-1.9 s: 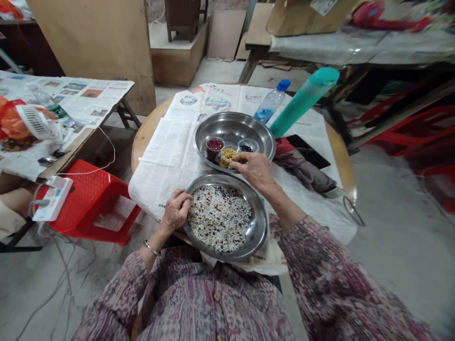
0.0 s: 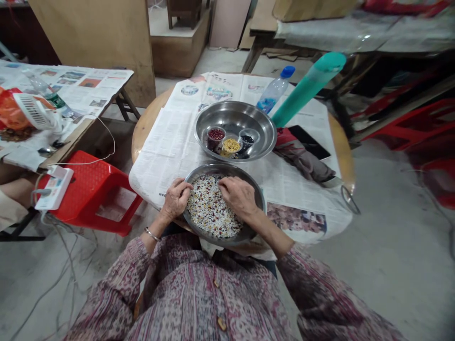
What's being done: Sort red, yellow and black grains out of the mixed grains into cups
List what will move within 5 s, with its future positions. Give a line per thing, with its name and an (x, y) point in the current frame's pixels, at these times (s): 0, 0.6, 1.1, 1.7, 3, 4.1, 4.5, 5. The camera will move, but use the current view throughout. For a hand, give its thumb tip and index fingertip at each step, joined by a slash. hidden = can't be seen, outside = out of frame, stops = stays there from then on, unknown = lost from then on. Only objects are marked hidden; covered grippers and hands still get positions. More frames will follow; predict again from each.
right hand: (219, 187)/(216, 188) (230, 203)/(227, 205) (208, 208)/(206, 211) (216, 212)/(215, 215) (205, 211)/(204, 214) (210, 207)/(206, 209) (211, 210)/(208, 213) (209, 214)/(204, 216)

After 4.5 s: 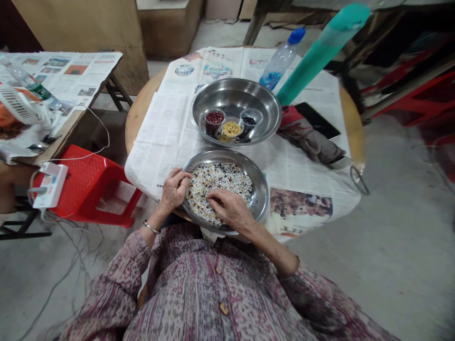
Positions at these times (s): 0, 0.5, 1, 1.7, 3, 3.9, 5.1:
left hand: (186, 178)/(192, 180) (185, 178)/(193, 180) (185, 177)/(193, 179) (189, 178)/(192, 177) (205, 178)/(208, 179) (200, 195)/(206, 196) (226, 215)/(224, 216)
right hand: (210, 200)/(207, 202) (208, 204)/(203, 206) (203, 206)/(199, 208) (218, 196)/(214, 196) (239, 195)/(234, 194) (236, 196)/(230, 195) (235, 196)/(229, 195)

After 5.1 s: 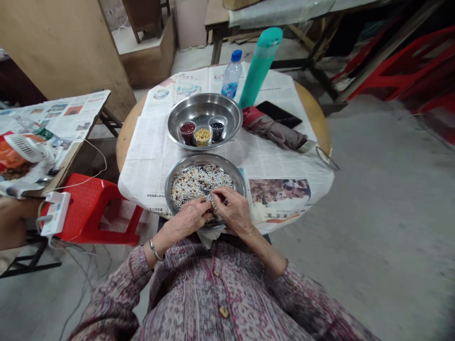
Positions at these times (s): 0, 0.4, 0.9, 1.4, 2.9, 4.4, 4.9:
pile of mixed grains: (202, 188) (202, 188) (203, 190) (202, 191) stops
left hand: (212, 213)/(211, 214) (210, 212)/(209, 216) (197, 201)/(201, 203) (200, 207)/(199, 208) (201, 208)/(202, 208) (200, 195)/(202, 196) (210, 200)/(214, 204)
right hand: (215, 194)/(210, 194) (215, 194)/(210, 194) (214, 194)/(210, 195) (214, 194)/(211, 195) (213, 197)/(209, 199) (214, 202)/(210, 204) (221, 199)/(217, 198)

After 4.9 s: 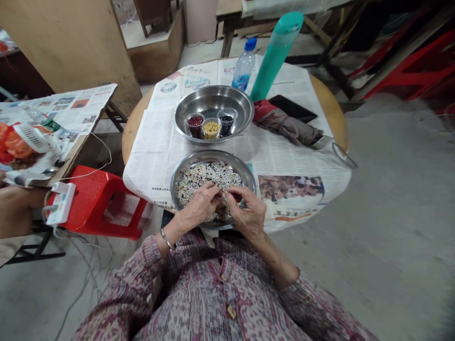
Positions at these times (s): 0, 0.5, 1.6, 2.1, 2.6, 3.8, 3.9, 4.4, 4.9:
left hand: (216, 195)/(220, 199) (216, 175)/(217, 177) (207, 195)/(213, 196) (197, 187)/(202, 190) (180, 176)/(184, 177) stops
right hand: (228, 193)/(225, 192) (230, 193)/(226, 192) (221, 196)/(217, 196) (228, 191)/(222, 190) (196, 198)/(193, 195) (226, 118)/(224, 120) (225, 120)/(223, 121) (224, 121)/(224, 121) (223, 122)/(223, 125)

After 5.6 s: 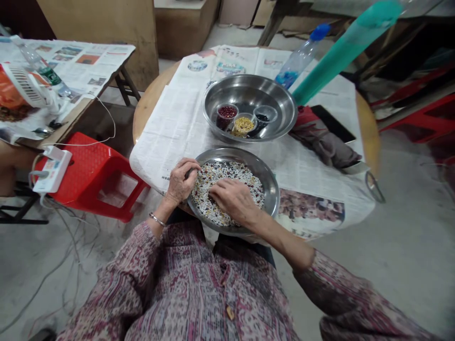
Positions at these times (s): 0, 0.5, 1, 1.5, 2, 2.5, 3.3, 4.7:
left hand: (196, 169)/(202, 171) (196, 169)/(201, 171) (196, 169)/(202, 171) (196, 168)/(202, 170) (196, 168)/(202, 170) (196, 168)/(202, 170) (212, 198)/(218, 182) (233, 187)/(239, 187)
right hand: (212, 193)/(213, 197) (204, 199)/(205, 205) (240, 187)/(237, 190) (217, 190)/(217, 195) (229, 183)/(227, 186) (227, 198)/(224, 201) (241, 200)/(238, 204) (248, 199)/(242, 201)

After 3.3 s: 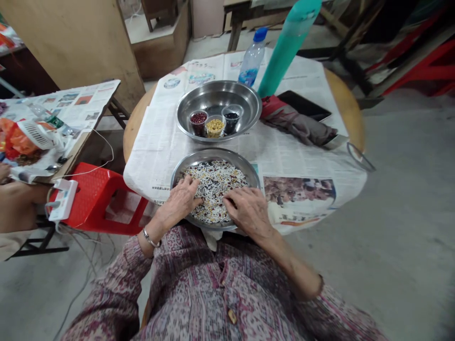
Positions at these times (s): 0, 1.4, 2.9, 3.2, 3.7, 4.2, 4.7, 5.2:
left hand: (201, 200)/(203, 185) (217, 186)/(223, 185) (218, 184)/(222, 182) (232, 197)/(240, 178) (215, 189)/(216, 188) (213, 178)/(212, 168) (218, 193)/(217, 191) (217, 195)/(216, 189)
right hand: (225, 198)/(225, 201) (229, 195)/(225, 198) (231, 195)/(227, 196) (236, 194)/(232, 194) (238, 193)/(238, 192) (233, 194)/(235, 196) stops

